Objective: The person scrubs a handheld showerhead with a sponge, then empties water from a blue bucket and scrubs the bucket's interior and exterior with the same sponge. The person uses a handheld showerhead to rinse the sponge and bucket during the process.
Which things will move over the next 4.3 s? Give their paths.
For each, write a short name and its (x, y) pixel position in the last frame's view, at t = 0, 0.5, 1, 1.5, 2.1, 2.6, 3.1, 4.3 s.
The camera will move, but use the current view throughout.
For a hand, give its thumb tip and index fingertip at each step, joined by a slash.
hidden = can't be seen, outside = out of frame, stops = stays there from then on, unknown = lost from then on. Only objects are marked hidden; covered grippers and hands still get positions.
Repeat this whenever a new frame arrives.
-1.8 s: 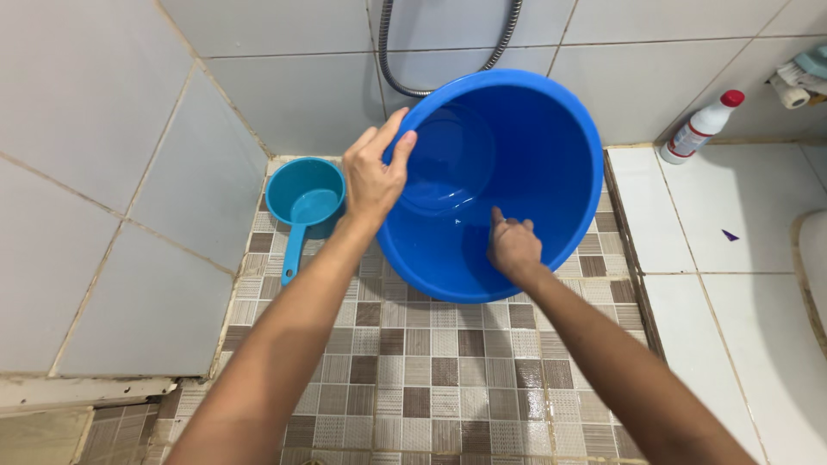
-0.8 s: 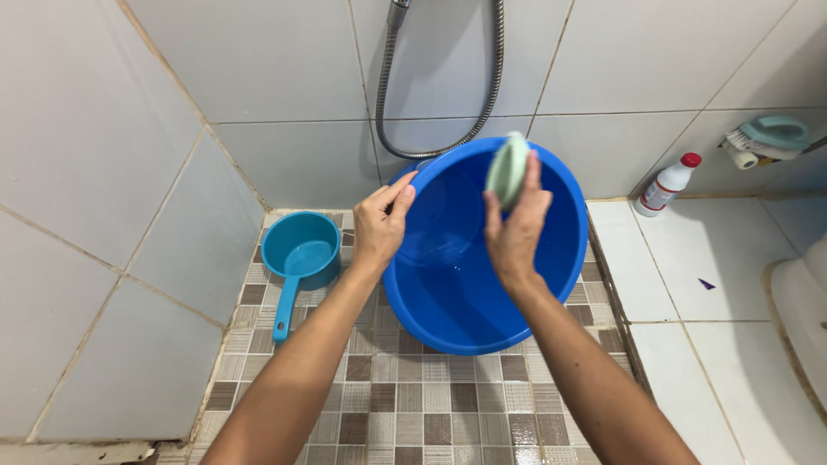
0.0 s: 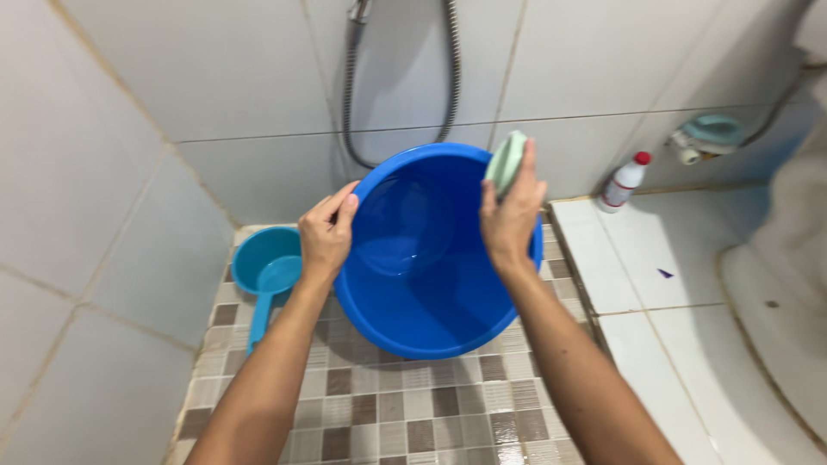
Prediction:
large blue plastic bucket: (437, 251) (422, 251) (418, 262) (428, 267) (445, 261) (434, 257) (443, 257) (436, 256)
pale green scrub brush: (505, 163) (530, 163) (448, 170) (445, 167) (476, 157) (442, 172) (430, 167) (461, 192)
left hand: (354, 194)/(355, 182) (334, 199)/(335, 181) (399, 173)/(388, 159) (379, 199)/(365, 192) (359, 215)/(347, 210) (398, 168)/(399, 144) (393, 181)/(388, 168) (394, 183)/(387, 161)
right hand: (486, 178)/(536, 132) (511, 179)/(566, 142) (436, 193)/(475, 139) (434, 190)/(473, 140) (458, 181)/(505, 132) (433, 201)/(463, 144) (422, 192)/(456, 137) (446, 214)/(481, 163)

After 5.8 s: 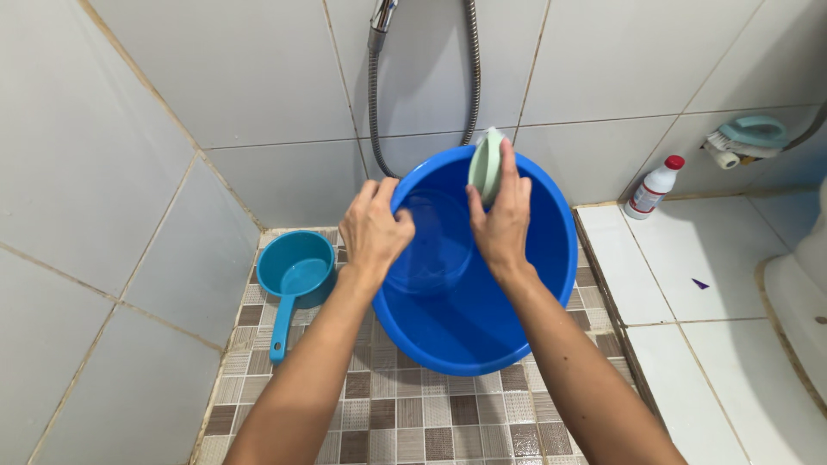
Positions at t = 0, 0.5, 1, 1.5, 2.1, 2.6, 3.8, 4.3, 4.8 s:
large blue plastic bucket: (473, 260) (468, 261) (447, 249) (471, 265) (468, 259) (463, 266) (461, 244) (466, 242) (476, 252)
pale green scrub brush: (486, 165) (487, 165) (508, 189) (509, 168) (483, 164) (461, 170) (535, 159) (519, 206) (428, 302)
left hand: (405, 204)/(400, 185) (400, 198)/(391, 188) (373, 216)/(363, 173) (402, 206)/(389, 205) (378, 222)/(372, 217) (371, 232)/(367, 202) (389, 183)/(385, 161) (390, 189)/(387, 170) (406, 196)/(406, 171)
right hand: (472, 189)/(510, 141) (476, 190)/(512, 139) (492, 211)/(534, 165) (487, 187)/(537, 140) (471, 193)/(511, 143) (449, 199)/(483, 145) (516, 174)/(558, 124) (525, 236)/(506, 201) (430, 310)/(431, 288)

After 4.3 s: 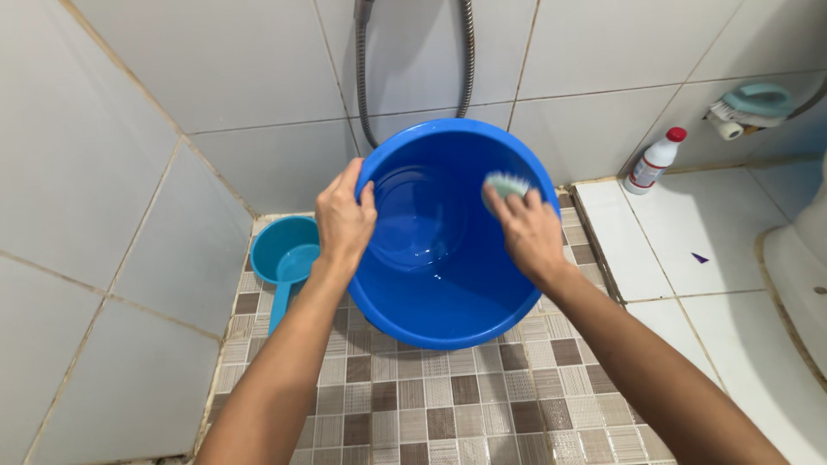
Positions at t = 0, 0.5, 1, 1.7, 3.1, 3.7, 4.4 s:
large blue plastic bucket: (452, 232) (464, 241) (470, 243) (485, 234) (474, 238) (467, 237) (465, 234)
pale green scrub brush: (507, 191) (419, 293) (409, 286) (413, 273) (421, 199) (484, 155) (472, 274)
left hand: (371, 181)/(367, 161) (388, 187)/(387, 161) (393, 194)/(391, 166) (411, 192)/(405, 160) (393, 194)/(393, 167) (382, 196)/(382, 170) (377, 193)/(373, 169)
right hand: (514, 222)/(493, 187) (421, 301)/(421, 279) (402, 296)/(414, 262) (406, 268)/(409, 249) (405, 221)/(445, 177) (467, 172)/(496, 142) (484, 282)/(476, 261)

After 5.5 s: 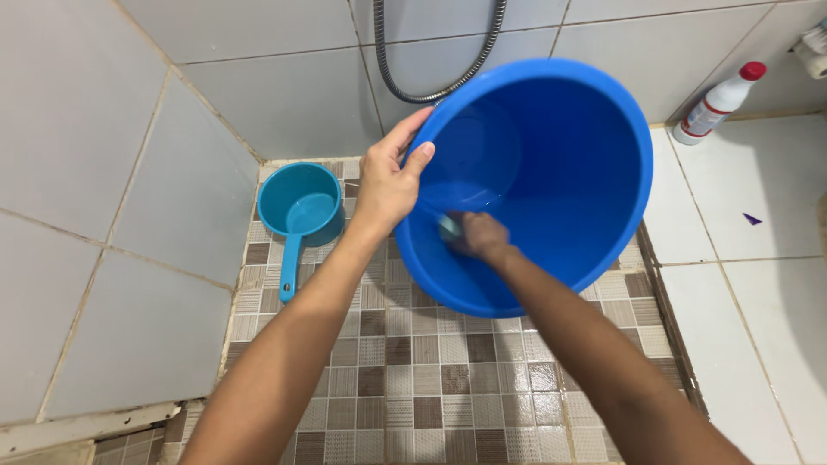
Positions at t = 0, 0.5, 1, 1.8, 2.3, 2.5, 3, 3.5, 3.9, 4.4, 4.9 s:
large blue plastic bucket: (522, 187) (525, 168) (538, 173) (538, 187) (493, 214) (504, 231) (512, 232) (531, 203) (528, 193) (486, 166) (529, 190)
pale green scrub brush: (451, 230) (440, 211) (446, 208) (450, 207) (458, 260) (478, 243) (497, 229) (505, 222) (441, 210) (435, 217) (438, 220)
left hand: (432, 146)/(429, 107) (435, 128)/(429, 88) (461, 125)/(458, 84) (452, 147)/(430, 103) (454, 113)/(447, 70) (455, 180)/(440, 121) (453, 160)/(484, 105) (475, 129)/(506, 68) (483, 99)/(462, 71) (390, 187)/(344, 134) (425, 165)/(420, 108)
right hand: (450, 241)/(447, 214) (444, 229)/(445, 191) (442, 219)/(449, 190) (443, 212)/(456, 172) (453, 277)/(457, 232) (479, 261)/(483, 219) (498, 240)/(494, 213) (500, 234)/(498, 205) (437, 212)/(447, 182) (435, 220)/(440, 185) (431, 229)/(423, 198)

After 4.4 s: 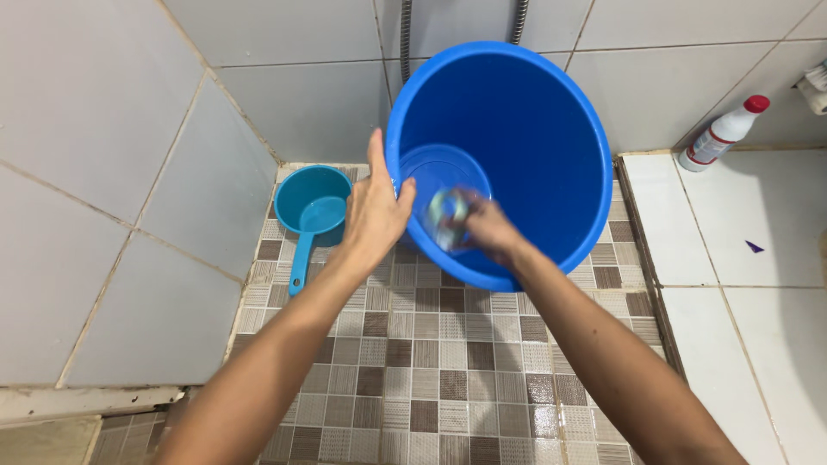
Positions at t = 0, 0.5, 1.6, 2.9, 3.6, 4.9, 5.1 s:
large blue plastic bucket: (499, 167) (538, 190) (530, 188) (517, 193) (523, 200) (520, 208) (522, 207)
pale green scrub brush: (447, 216) (449, 221) (482, 162) (449, 195) (514, 180) (481, 178) (464, 198)
left hand: (408, 181)/(370, 129) (442, 162)/(442, 109) (435, 142)/(447, 85) (423, 144)/(429, 93) (433, 152)/(443, 98) (418, 162)/(425, 113) (421, 164)/(428, 113)
right hand: (447, 219)/(454, 187) (442, 228)/(436, 199) (480, 195)/(469, 162) (463, 206)/(450, 185) (528, 195)/(520, 159) (486, 195)/(481, 167) (476, 213)/(468, 185)

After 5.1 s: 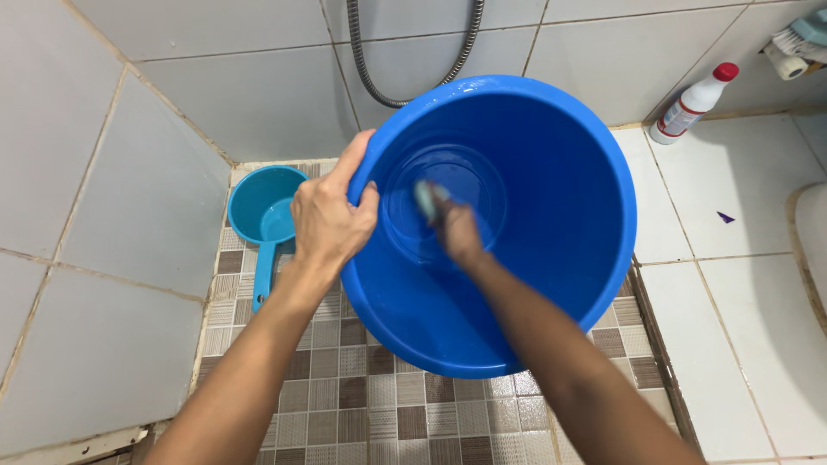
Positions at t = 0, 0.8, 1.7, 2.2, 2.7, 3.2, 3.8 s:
large blue plastic bucket: (487, 226) (497, 221) (505, 229) (506, 226) (505, 217) (501, 202) (507, 202)
pale green scrub brush: (428, 201) (488, 175) (468, 256) (437, 262) (416, 228) (420, 191) (411, 218)
left hand: (369, 184)/(370, 127) (385, 178)/(389, 112) (397, 183)/(404, 119) (395, 180)/(405, 116) (388, 177)/(390, 111) (380, 165)/(381, 102) (386, 166)/(387, 101)
right hand: (442, 216)/(430, 187) (497, 192)/(489, 154) (476, 264)/(474, 257) (445, 278)/(443, 256) (432, 239)/(408, 216) (438, 219)/(416, 184) (427, 224)/(404, 202)

